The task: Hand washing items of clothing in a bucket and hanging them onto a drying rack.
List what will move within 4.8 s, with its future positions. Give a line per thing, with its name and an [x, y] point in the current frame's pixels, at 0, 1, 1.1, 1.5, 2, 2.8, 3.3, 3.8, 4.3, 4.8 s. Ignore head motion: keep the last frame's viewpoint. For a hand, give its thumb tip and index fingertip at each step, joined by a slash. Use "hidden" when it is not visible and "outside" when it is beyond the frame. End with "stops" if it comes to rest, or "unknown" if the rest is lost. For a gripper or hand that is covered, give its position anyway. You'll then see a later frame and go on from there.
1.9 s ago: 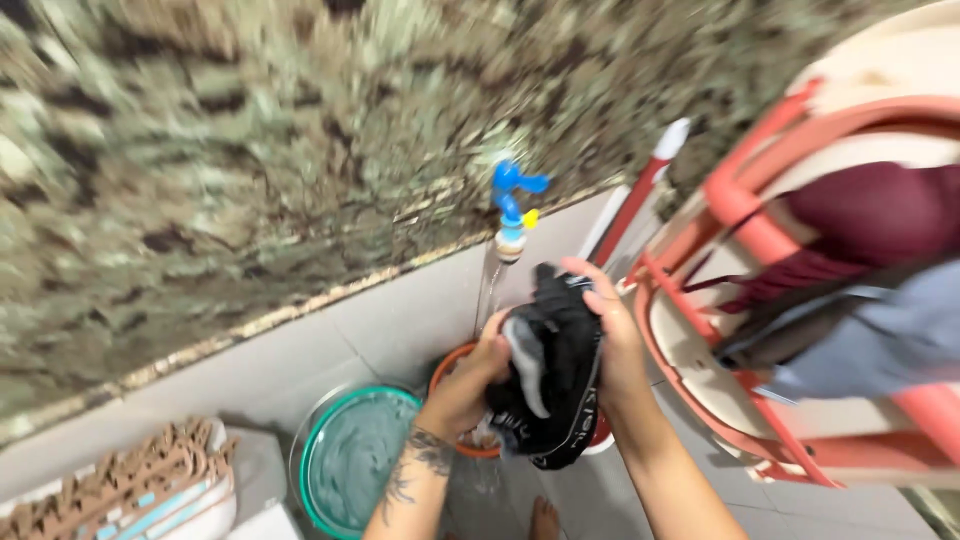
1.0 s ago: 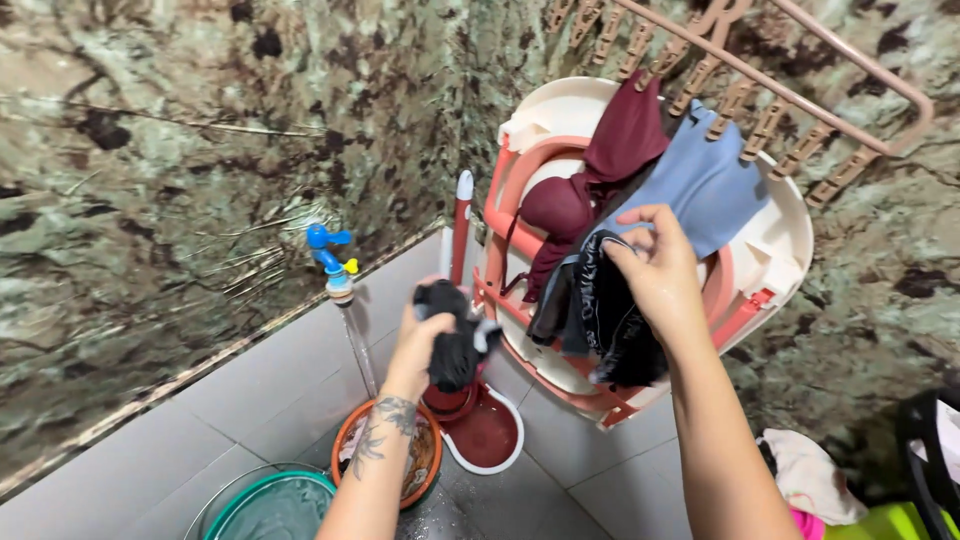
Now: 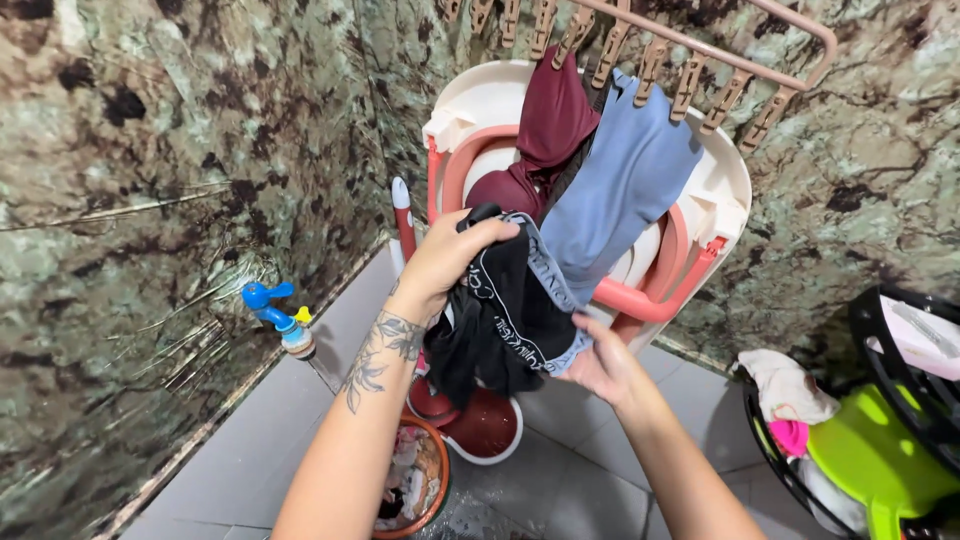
black Calvin Klein boxer briefs: [510, 307] [515, 356] [525, 346] [477, 427] [564, 314] [581, 260] [506, 287] [439, 177] [470, 186] [474, 187]
black briefs with plain gray waistband: [450, 348] [482, 413] [461, 422] [403, 311] [321, 155] [376, 259] [467, 224] [418, 74] [456, 77] [454, 165]
pinkish-brown clip hanger: [638, 30] [638, 30] [638, 30] [638, 30] [638, 30] [638, 30] [638, 30] outside outside outside
left hand: [503, 222]/[510, 229] [484, 270]/[502, 292] [498, 302]/[507, 313] [367, 252]/[367, 282] [370, 142]/[366, 180] [442, 184]/[427, 205] [504, 161]/[510, 166] [450, 58]/[453, 56] [486, 56]/[491, 57] [471, 45]/[489, 57]
right hand: [573, 318]/[550, 314] [549, 384]/[535, 384] [545, 353]/[518, 348] [656, 416]/[618, 411] [800, 245]/[754, 260] [773, 137]/[773, 120] [532, 42]/[537, 7] [530, 9]/outside [525, 4]/outside [510, 22]/outside

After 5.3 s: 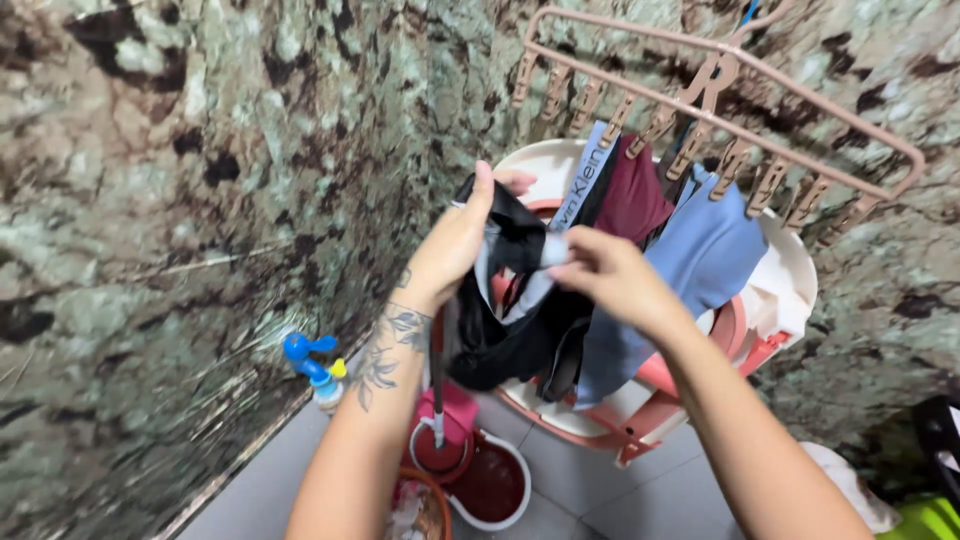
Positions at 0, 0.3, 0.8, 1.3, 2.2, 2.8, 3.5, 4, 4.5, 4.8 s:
black briefs with plain gray waistband: [507, 300] [536, 339] [527, 367] [492, 360] [566, 398] [546, 383] [570, 420] [576, 381] [603, 397] [634, 433]
left hand: [474, 164]/[526, 184] [493, 228]/[502, 247] [564, 253]/[578, 240] [484, 236]/[496, 229] [553, 372]/[550, 343] [415, 226]/[418, 221] [466, 319]/[456, 308] [420, 262]/[421, 270] [487, 310]/[465, 323] [627, 320]/[628, 322]
right hand: [553, 274]/[551, 256] [612, 276]/[612, 250] [538, 379]/[540, 360] [504, 418]/[520, 404] [610, 365]/[613, 309] [702, 417]/[692, 414] [709, 423]/[692, 408] [728, 371]/[721, 355] [703, 327]/[696, 290] [631, 300]/[620, 277]

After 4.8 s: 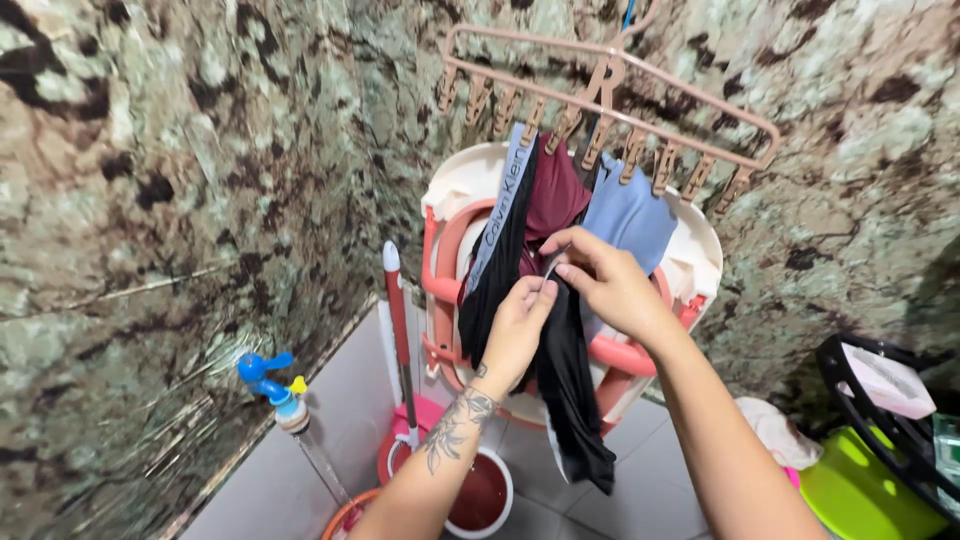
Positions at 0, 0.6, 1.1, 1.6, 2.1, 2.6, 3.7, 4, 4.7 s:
black briefs with plain gray waistband: [570, 382] [454, 238] [476, 240] [481, 246] [455, 265] hidden hidden hidden hidden
left hand: [560, 290]/[563, 294] [455, 143]/[455, 133] [482, 141]/[486, 136] [481, 123]/[487, 121] [414, 348]/[426, 336] outside outside outside outside
right hand: [558, 270]/[546, 251] [500, 92]/[515, 99] [500, 84]/[506, 86] [501, 94]/[502, 90] [435, 340]/[424, 348] outside outside outside outside

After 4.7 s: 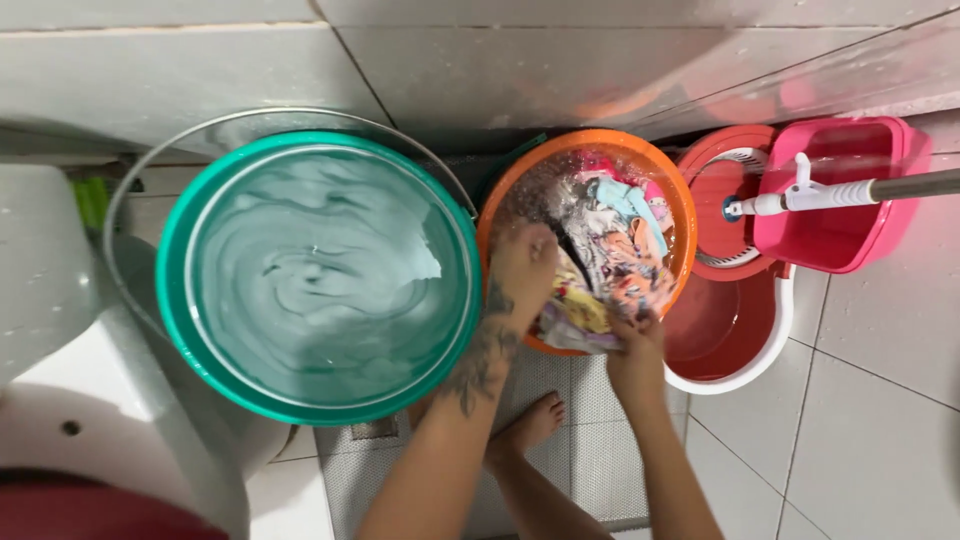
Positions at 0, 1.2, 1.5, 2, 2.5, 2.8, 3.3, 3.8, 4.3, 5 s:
black Calvin Klein boxer briefs: [570, 252] [545, 291] [612, 325] [541, 260] [657, 411] [752, 426] hidden hidden hidden hidden
bunch of wet pastel clothes: [603, 255] [582, 235] stops
left hand: [551, 240]/[548, 233] [559, 329]/[549, 309] [574, 337]/[534, 290] [554, 313]/[528, 251] [580, 325]/[538, 229] [703, 387]/[703, 323] [778, 432]/[794, 376] unknown
right hand: [614, 341]/[609, 310] [549, 261]/[555, 253] [677, 336]/[673, 326] [556, 300]/[554, 273] [719, 395]/[687, 366] [821, 366]/[760, 338] [887, 408]/[798, 385] outside unknown

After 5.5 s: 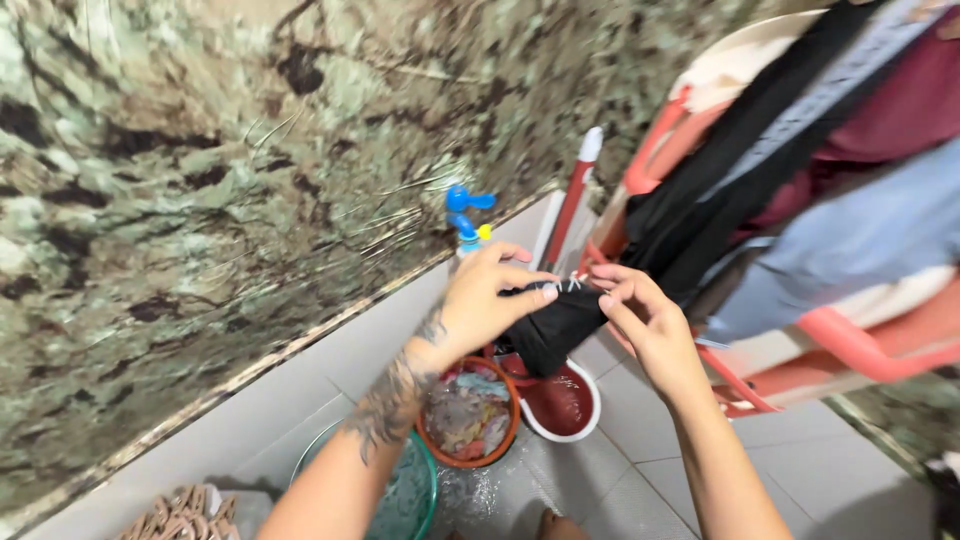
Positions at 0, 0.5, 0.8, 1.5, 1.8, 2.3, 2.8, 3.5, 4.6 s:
black Calvin Klein boxer briefs: [552, 322] [632, 295] [673, 290] [755, 273] [738, 260] [613, 366] [645, 305] [657, 308] [931, 330]
left hand: [544, 297]/[546, 273] [776, 205]/[762, 191] [820, 207]/[768, 207] [875, 107]/[818, 117] [719, 139]/[684, 144] [601, 244]/[599, 249] [719, 232]/[763, 252] [642, 91]/[625, 156] [830, 145]/[781, 154]
right hand: [604, 303]/[603, 307] [776, 225]/[726, 213] [875, 210]/[835, 203] outside outside [767, 365]/[791, 365] [660, 349]/[638, 346] [877, 435]/[918, 432] outside

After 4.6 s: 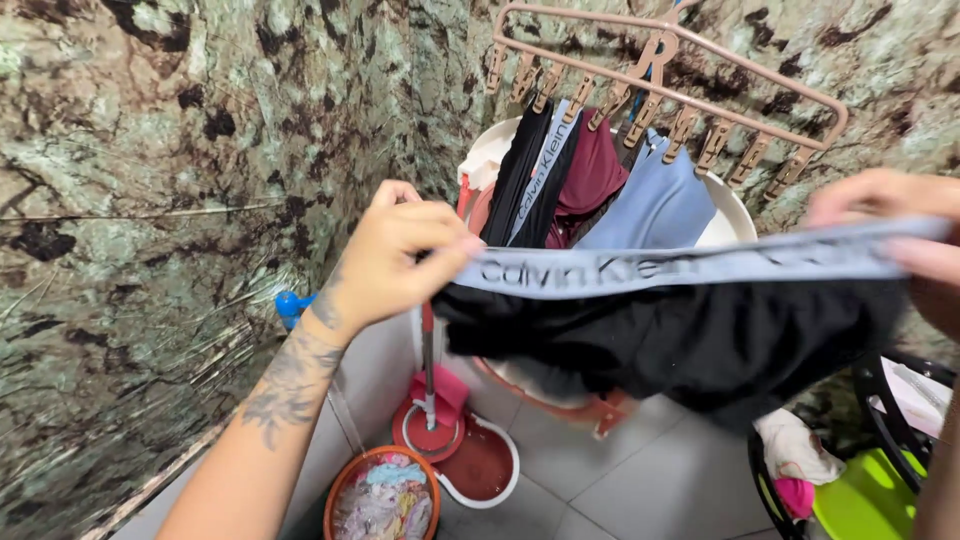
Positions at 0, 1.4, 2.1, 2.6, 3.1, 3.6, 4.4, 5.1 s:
black Calvin Klein boxer briefs: [675, 322] [658, 305] [652, 290] [642, 327] [642, 327] hidden hidden hidden
pinkish-brown clip hanger: [654, 78] [661, 73] [664, 74] [688, 88] hidden hidden hidden hidden
bunch of wet pastel clothes: [382, 501] [382, 501] [382, 501] [382, 501] [382, 501] [382, 501] [355, 496] [374, 482]
left hand: [472, 240]/[454, 247] [703, 190]/[701, 192] [709, 182]/[705, 177] [669, 220]/[669, 199] [396, 435]/[411, 428] outside outside [377, 508]/[359, 533]
right hand: [856, 261]/[849, 253] [724, 142]/[735, 120] [725, 135]/[730, 141] [749, 138]/[762, 94] [451, 420]/[442, 424] [415, 523]/[406, 512] [364, 480]/[367, 473] [407, 508]/[415, 504]

